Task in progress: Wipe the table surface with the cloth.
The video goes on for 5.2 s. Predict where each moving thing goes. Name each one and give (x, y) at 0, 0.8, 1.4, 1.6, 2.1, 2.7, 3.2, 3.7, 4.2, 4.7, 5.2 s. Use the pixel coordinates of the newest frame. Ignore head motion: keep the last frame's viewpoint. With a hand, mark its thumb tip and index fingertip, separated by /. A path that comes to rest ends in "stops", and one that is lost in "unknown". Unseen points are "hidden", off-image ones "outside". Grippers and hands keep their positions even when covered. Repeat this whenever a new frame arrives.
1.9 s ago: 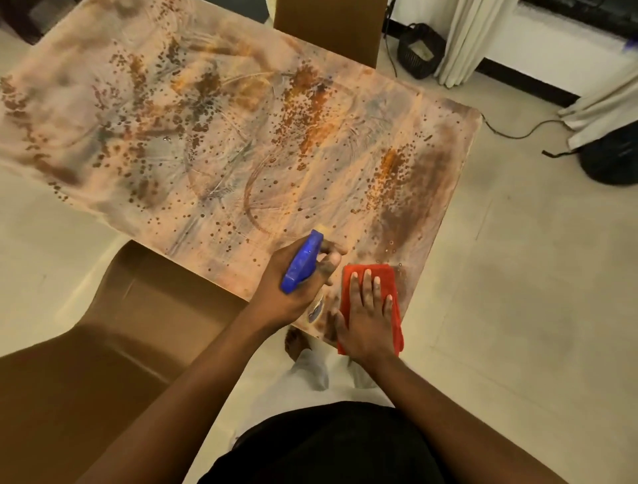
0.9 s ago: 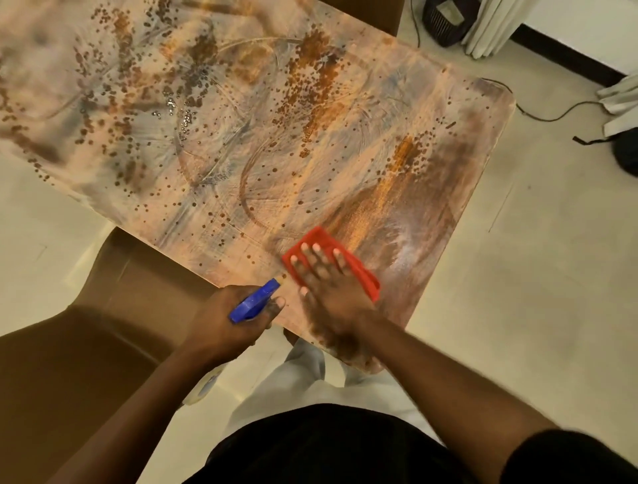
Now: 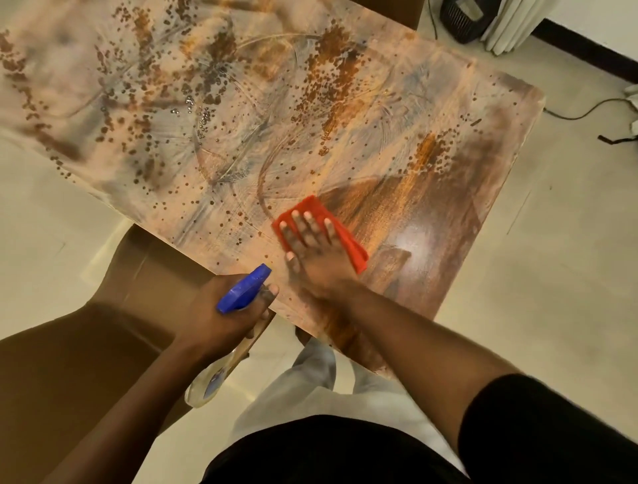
clear spray bottle with blue nozzle: (242, 293) (253, 303) (299, 233) (309, 208) (295, 164) (324, 135) (305, 101) (332, 101) (312, 101) (316, 93) (328, 114)
red cloth: (319, 237) (407, 239) (440, 263) (476, 180) (327, 238) (482, 162) (350, 124) (469, 162) (430, 61) (337, 203) (516, 113)
left hand: (272, 284)/(263, 302) (282, 297)/(275, 313) (328, 226)/(321, 251) (333, 202)/(334, 226) (326, 155)/(321, 184) (348, 128)/(339, 157) (330, 100)/(326, 119) (356, 100)/(352, 119) (339, 94)/(335, 115) (346, 89)/(339, 111) (354, 107)/(346, 133)
right hand: (288, 252)/(287, 219) (379, 234)/(389, 204) (430, 275)/(425, 245) (461, 176)/(464, 151) (292, 265)/(282, 235) (461, 155)/(472, 131) (320, 140)/(317, 114) (449, 162)/(457, 134) (404, 54)/(418, 28) (313, 220)/(297, 199) (497, 103)/(511, 81)

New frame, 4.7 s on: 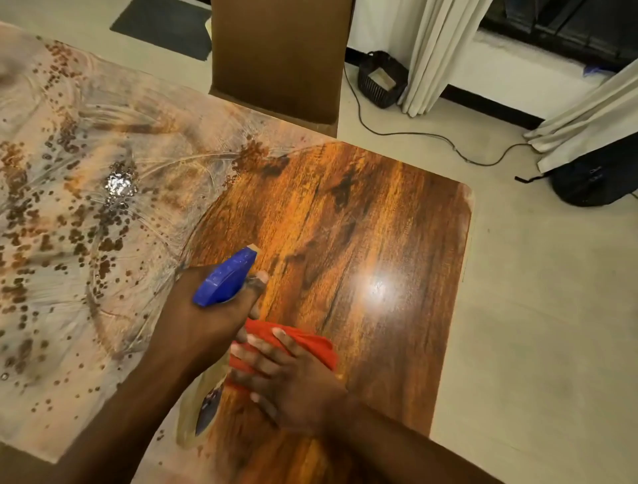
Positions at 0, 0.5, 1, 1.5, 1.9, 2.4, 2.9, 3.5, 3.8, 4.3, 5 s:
clear spray bottle with blue nozzle: (224, 281) (246, 295) (195, 324) (126, 439) outside outside outside outside outside outside outside
red cloth: (282, 357) (452, 217) (290, 254) outside (393, 384) (201, 328) (283, 483) (139, 272) (55, 400) (162, 324) (165, 397)
left hand: (263, 270)/(257, 300) (277, 283)/(272, 316) (228, 313)/(227, 333) (172, 413)/(167, 457) outside outside outside outside outside outside outside
right hand: (254, 392)/(231, 365) (432, 209)/(440, 185) (261, 274)/(258, 237) outside (379, 398)/(370, 356) (164, 351)/(159, 310) outside/(240, 483) (100, 284)/(109, 244) (19, 454)/outside (146, 344)/(127, 311) (154, 435)/(124, 407)

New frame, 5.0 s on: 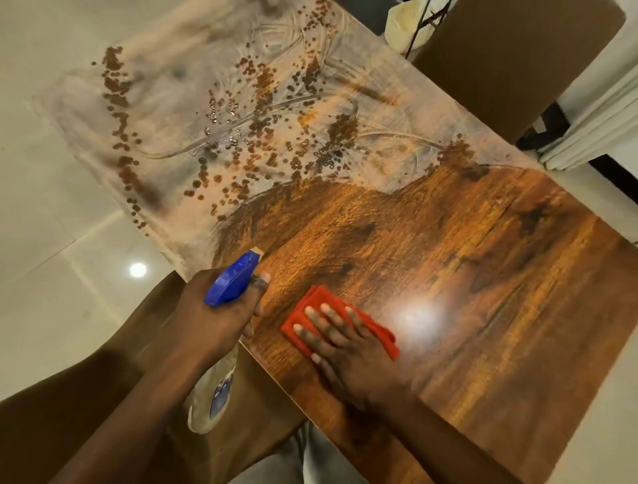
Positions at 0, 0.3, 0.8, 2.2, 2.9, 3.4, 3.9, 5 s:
clear spray bottle with blue nozzle: (232, 282) (277, 261) (284, 237) (303, 199) (313, 192) (269, 199) (235, 235) outside
red cloth: (336, 329) (484, 278) (368, 169) (322, 137) (518, 208) (374, 103) (290, 277) outside
left hand: (263, 272)/(259, 304) (308, 254)/(296, 272) (320, 227)/(316, 263) (344, 189)/(335, 214) (350, 181)/(349, 192) (300, 192)/(287, 186) (284, 224)/(267, 263) outside
right hand: (319, 355)/(302, 321) (461, 274)/(467, 245) (340, 175)/(346, 144) (298, 153)/(294, 122) (495, 196)/(506, 178) (351, 99)/(356, 75) (252, 311)/(238, 286) outside

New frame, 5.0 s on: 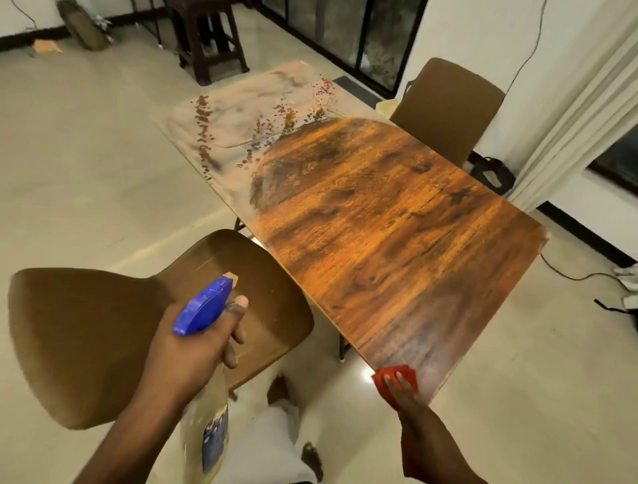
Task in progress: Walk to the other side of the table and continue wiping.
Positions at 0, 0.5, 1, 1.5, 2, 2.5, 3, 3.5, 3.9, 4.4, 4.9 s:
clear spray bottle with blue nozzle: (203, 309) outside outside outside outside (14, 55) (152, 78) (174, 76) (180, 72) (177, 70) (181, 60)
red cloth: (397, 387) (189, 427) outside outside outside (97, 154) (279, 249) (218, 154) (235, 182) (270, 174) (223, 162)
left hand: (243, 298)/(247, 327) outside outside outside outside (25, 61)/(5, 72) (161, 85)/(143, 88) (182, 87)/(166, 86) (188, 82)/(171, 81) (186, 80)/(168, 80) (191, 71)/(174, 71)
right hand: (405, 419)/(383, 371) (185, 396)/(191, 359) outside outside outside (95, 125)/(134, 158) (291, 234)/(311, 247) (202, 147)/(224, 141) (221, 181)/(243, 180) (264, 161)/(287, 167) (209, 161)/(227, 153)

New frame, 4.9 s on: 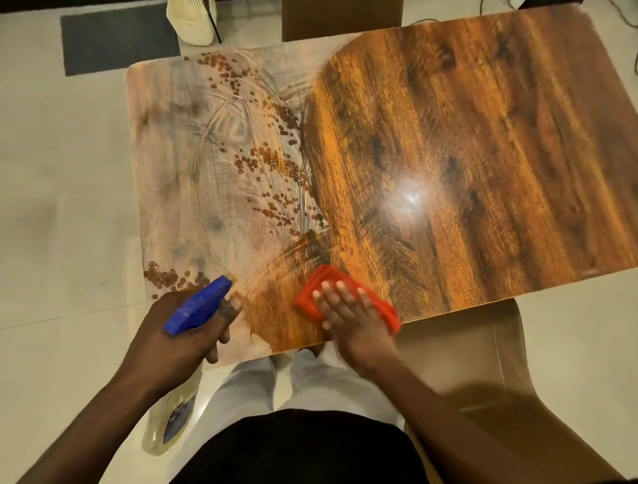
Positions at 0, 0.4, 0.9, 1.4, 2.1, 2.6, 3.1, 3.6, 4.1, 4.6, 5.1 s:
clear spray bottle with blue nozzle: (198, 309) (184, 312) (134, 302) (98, 310) (38, 339) (65, 335) (62, 335) (78, 314) (59, 300) (53, 262) (79, 253)
red cloth: (344, 301) (467, 245) (252, 253) (346, 264) (175, 320) (332, 244) (192, 310) (286, 314) (316, 178) (178, 297) (289, 189)
left hand: (235, 297)/(228, 333) (221, 298)/(217, 334) (173, 286)/(169, 325) (132, 295)/(116, 330) (78, 317)/(69, 353) (98, 314)/(95, 348) (97, 314)/(95, 345) (109, 296)/(108, 326) (85, 283)/(89, 311) (79, 247)/(84, 277) (106, 239)/(109, 267)
right hand: (330, 321)/(323, 288) (444, 229)/(465, 215) (230, 277)/(220, 244) (331, 271)/(331, 242) (151, 359)/(129, 329) (314, 247)/(321, 217) (167, 341)/(157, 305) (279, 342)/(259, 317) (291, 174)/(307, 150) (159, 334)/(135, 304) (273, 196)/(274, 167)

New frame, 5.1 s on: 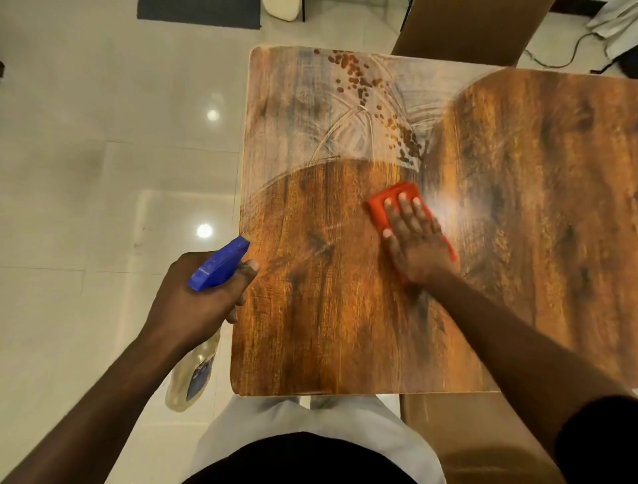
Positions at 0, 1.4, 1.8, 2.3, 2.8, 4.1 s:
clear spray bottle with blue nozzle: (218, 268) (287, 206) (288, 189) (284, 185) (214, 195) (204, 115)
red cloth: (409, 227) (373, 127) (314, 204) (501, 125) (313, 125) (289, 184)
left hand: (249, 260)/(241, 288) (313, 198)/(305, 229) (325, 173)/(302, 209) (309, 178)/(305, 211) (239, 182)/(253, 187) (227, 100)/(230, 114)
right hand: (390, 230)/(395, 198) (349, 130)/(359, 99) (299, 232)/(282, 213) (481, 118)/(500, 96) (287, 143)/(288, 105) (277, 214)/(255, 187)

